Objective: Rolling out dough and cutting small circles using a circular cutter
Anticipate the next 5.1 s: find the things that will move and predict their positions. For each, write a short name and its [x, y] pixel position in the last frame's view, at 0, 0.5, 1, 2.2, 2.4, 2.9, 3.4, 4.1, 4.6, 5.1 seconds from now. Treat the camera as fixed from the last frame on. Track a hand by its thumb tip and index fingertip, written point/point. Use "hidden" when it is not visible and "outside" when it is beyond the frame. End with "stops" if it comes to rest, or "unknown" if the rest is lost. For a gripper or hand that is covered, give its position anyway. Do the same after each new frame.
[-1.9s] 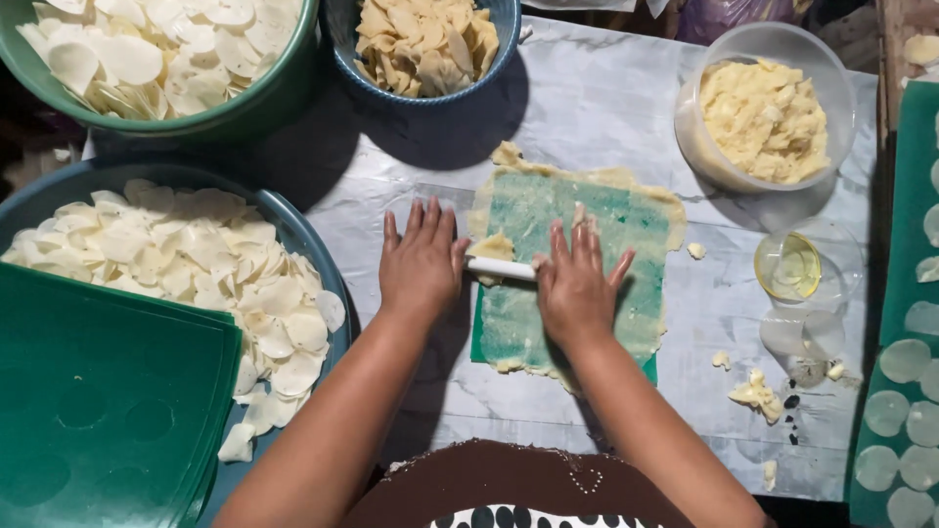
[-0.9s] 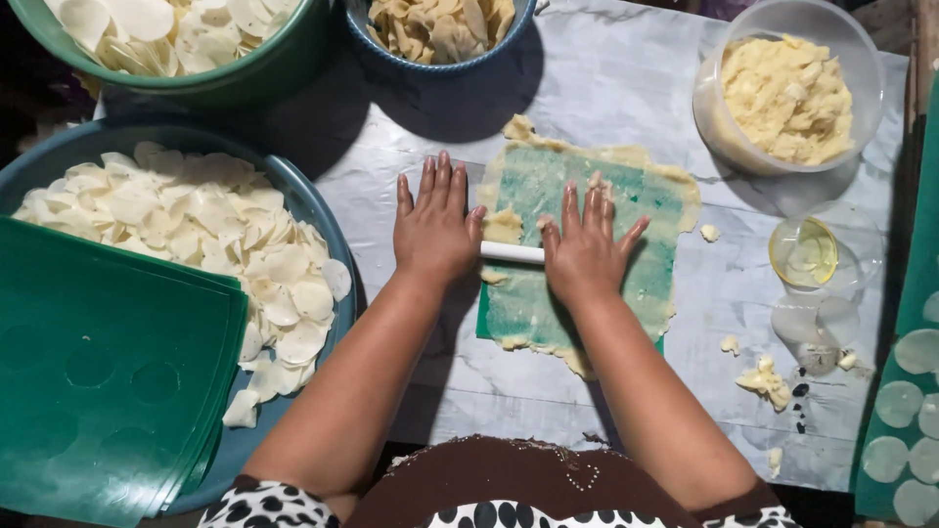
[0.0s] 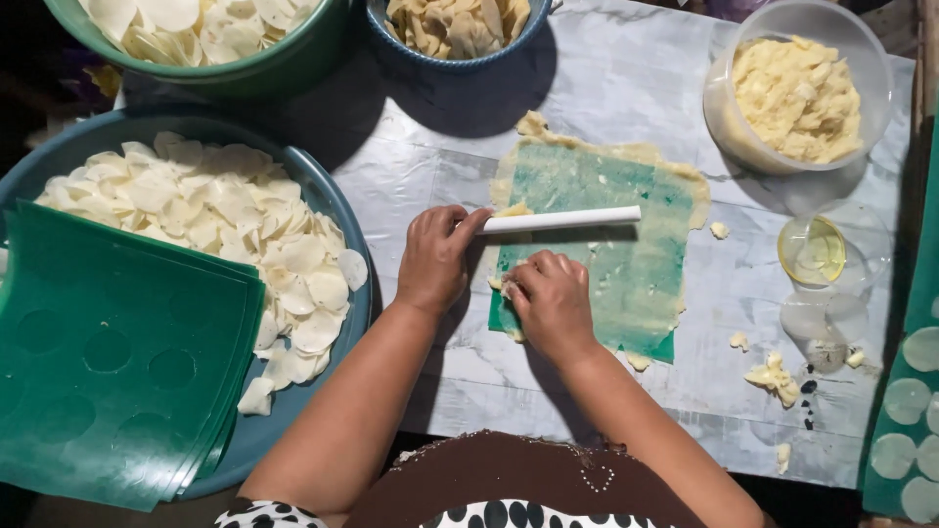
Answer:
white rolling pin: [543, 221] [531, 241] [527, 235] [514, 258] [519, 271] [521, 227] [526, 250] [516, 263] [516, 287] [514, 298]
left hand: [467, 237]/[488, 213] [464, 244]/[488, 225] [489, 185]/[477, 153] [484, 244]/[472, 204] [456, 261]/[471, 248] [461, 216]/[480, 181] [489, 228]/[480, 186] [481, 215]/[463, 177] [480, 227]/[457, 177] [479, 257]/[460, 215]
right hand: [508, 292]/[508, 282] [575, 262]/[562, 235] [568, 217]/[574, 184] [545, 258]/[564, 212] [559, 298]/[548, 266] [563, 255]/[557, 219] [555, 261]/[580, 215] [558, 239]/[579, 201] [558, 250]/[576, 206] [552, 273]/[569, 227]

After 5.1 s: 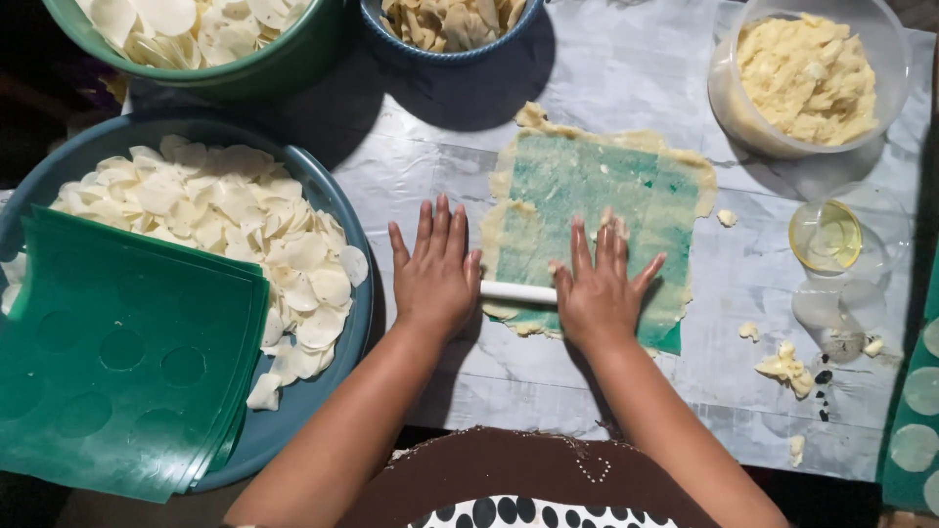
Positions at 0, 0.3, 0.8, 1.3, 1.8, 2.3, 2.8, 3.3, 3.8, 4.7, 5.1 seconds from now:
white rolling pin: [518, 293] [517, 313] [519, 282] [527, 222] [529, 199] [525, 224] [533, 203] [538, 166] [527, 219] [518, 322] [527, 326]
left hand: [481, 252]/[462, 209] [474, 303]/[466, 254] [471, 287]/[461, 239] [501, 154]/[489, 116] [515, 155]/[483, 125] [500, 233]/[478, 188] [497, 227]/[487, 183] [520, 160]/[499, 122] [519, 154]/[514, 111] [498, 338]/[498, 286] [443, 357]/[469, 317]
right hand: [557, 267]/[574, 219] [552, 316]/[562, 267] [545, 327]/[564, 273] [555, 181]/[579, 133] [540, 162]/[573, 109] [538, 239]/[559, 180] [556, 208]/[591, 145] [553, 126]/[592, 73] [567, 173]/[592, 126] [574, 337]/[585, 283] [606, 380]/[614, 355]

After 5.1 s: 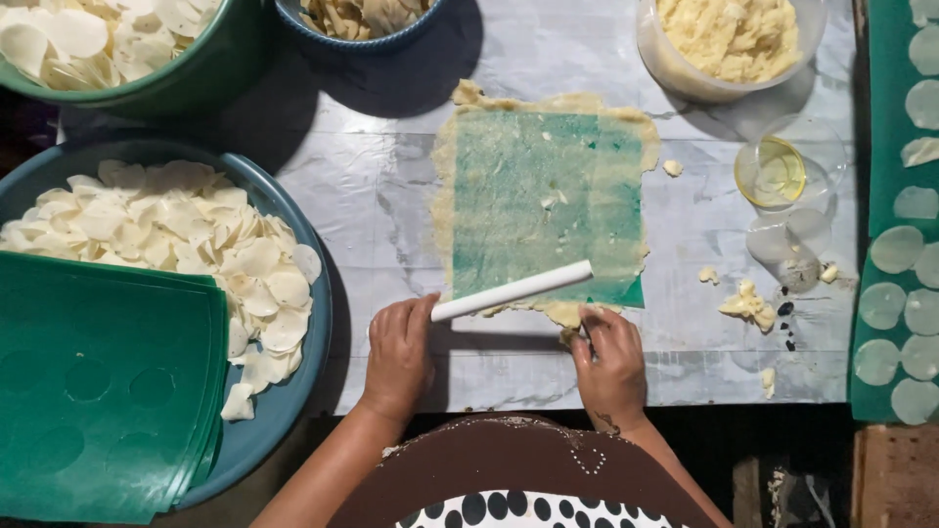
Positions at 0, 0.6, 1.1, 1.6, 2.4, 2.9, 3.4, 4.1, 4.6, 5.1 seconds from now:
white rolling pin: [493, 296] [439, 265] [460, 248] [515, 182] [586, 155] [594, 169] [596, 167] [586, 131] [589, 163] [590, 169]
small scrap of dough: [566, 317] [587, 375] [593, 151] [610, 153] [629, 113] [629, 113] [629, 113] hidden hidden hidden
left hand: [416, 339]/[433, 295] [383, 321]/[386, 277] [407, 307]/[403, 263] [449, 222]/[455, 187] [563, 141]/[551, 98] [549, 169]/[561, 150] [567, 174]/[565, 127] [572, 120]/[553, 77] [576, 123]/[570, 80] [560, 164]/[546, 119]
right hand: [579, 337]/[583, 311] [604, 375]/[601, 372] [600, 167]/[604, 159] [615, 176]/[608, 155] [610, 151]/[643, 105] [618, 215]/[646, 170] [602, 213]/[641, 168] [578, 135]/[605, 85] [614, 123]/[635, 80] [602, 183]/[628, 137]

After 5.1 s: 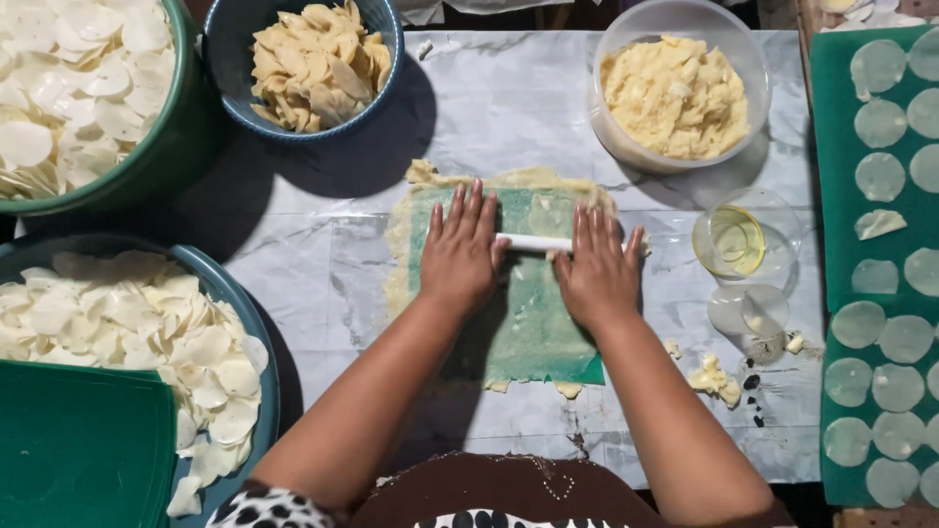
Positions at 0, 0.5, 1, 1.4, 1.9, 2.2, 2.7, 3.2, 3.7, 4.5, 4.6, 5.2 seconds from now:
white rolling pin: [540, 243] [538, 266] [531, 307] [534, 327] [512, 324] [493, 311] [499, 323] [504, 340] [495, 354] [517, 366] [515, 351] [532, 340]
small bit of dough: [568, 390] [568, 390] [568, 390] [568, 390] [559, 385] [583, 393] [575, 362] [589, 368] [604, 372] hidden hidden hidden
left hand: [507, 240]/[493, 195] [499, 244]/[493, 215] [488, 309]/[476, 268] [492, 329]/[481, 278] [443, 360]/[443, 333] [426, 356]/[426, 333] [429, 360]/[431, 337] [428, 359]/[434, 339] [421, 370]/[432, 351] [443, 396]/[458, 363] [455, 367]/[457, 330] [455, 346]/[465, 331]
right hand: [553, 256]/[578, 209] [587, 249]/[584, 217] [580, 316]/[581, 273] [574, 338]/[578, 282] [558, 378]/[557, 367] [591, 382]/[578, 369] [586, 354]/[571, 344] [601, 358]/[583, 344] [611, 361]/[603, 341] [577, 391]/[586, 337] [570, 367]/[587, 310] [625, 358]/[610, 326]

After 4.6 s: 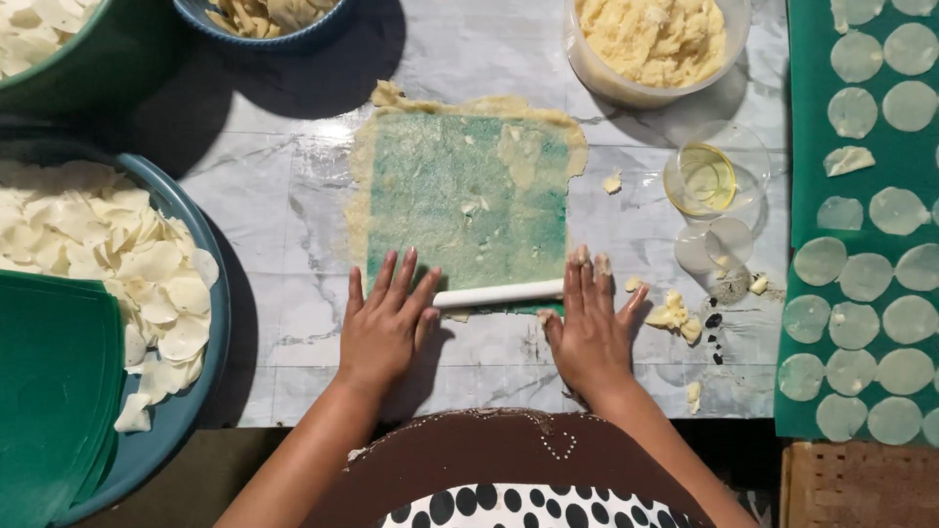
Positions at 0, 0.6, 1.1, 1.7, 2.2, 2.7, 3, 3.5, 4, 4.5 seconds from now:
white rolling pin: [496, 295] [514, 284] [506, 294] [497, 325] [511, 263] [497, 303] [494, 334] [483, 248] [476, 276] [479, 320]
left hand: [435, 307]/[439, 270] [436, 287]/[446, 272] [462, 271]/[444, 224] [422, 325]/[431, 303] [451, 263]/[449, 242] [442, 301]/[431, 250] [419, 334]/[428, 313] [430, 186]/[415, 146] [420, 215]/[391, 165] [433, 322]/[416, 272]
right hand: [549, 315]/[570, 259] [604, 304]/[592, 273] [561, 282]/[568, 231] [562, 342]/[561, 308] [590, 256]/[567, 233] [554, 319]/[563, 262] [577, 346]/[564, 328] [542, 203]/[552, 160] [541, 228]/[550, 183] [536, 327]/[537, 279]

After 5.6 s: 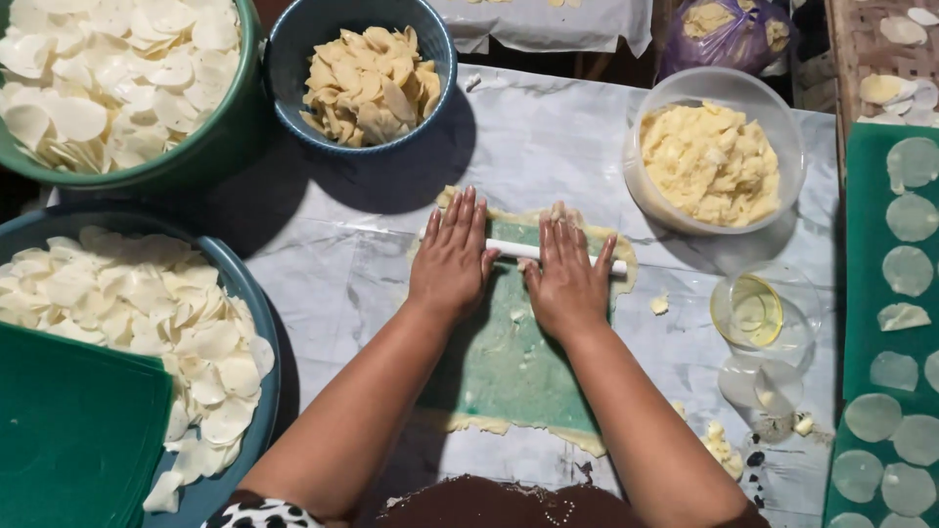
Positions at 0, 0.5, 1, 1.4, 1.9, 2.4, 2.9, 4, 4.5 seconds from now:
white rolling pin: [522, 251] [518, 245] [512, 210] [536, 210] [488, 234] [483, 256] [487, 286] [469, 325] [463, 359]
left hand: [498, 250]/[481, 203] [490, 244]/[477, 195] [501, 148]/[494, 108] [404, 279]/[409, 245] [448, 219]/[427, 176] [432, 268]/[427, 234] [437, 272]/[421, 226] [433, 273]/[410, 228] [426, 292]/[404, 247]
right hand: [525, 265]/[543, 218] [520, 262]/[539, 217] [530, 210]/[537, 182] [555, 232]/[561, 217] [487, 233]/[506, 182] [494, 295]/[506, 245] [507, 306]/[531, 248] [503, 306]/[519, 255] [507, 325]/[518, 281]

